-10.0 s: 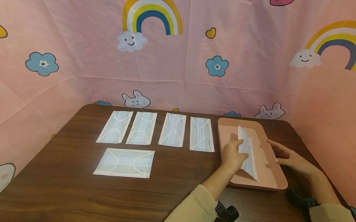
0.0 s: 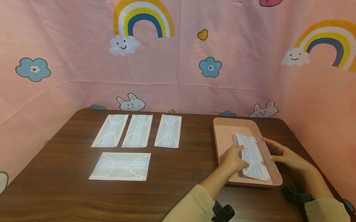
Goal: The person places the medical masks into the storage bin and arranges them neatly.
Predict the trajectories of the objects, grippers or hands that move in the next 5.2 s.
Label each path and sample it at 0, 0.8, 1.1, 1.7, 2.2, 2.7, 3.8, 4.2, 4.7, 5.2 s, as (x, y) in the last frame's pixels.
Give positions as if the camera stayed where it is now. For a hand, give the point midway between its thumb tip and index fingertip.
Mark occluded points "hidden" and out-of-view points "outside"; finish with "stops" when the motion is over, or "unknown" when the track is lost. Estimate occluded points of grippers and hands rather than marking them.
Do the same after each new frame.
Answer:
left hand: (240, 155) (239, 160) (242, 156) (238, 145) (218, 135) (188, 124) (156, 124) (156, 127) (155, 130) (155, 130)

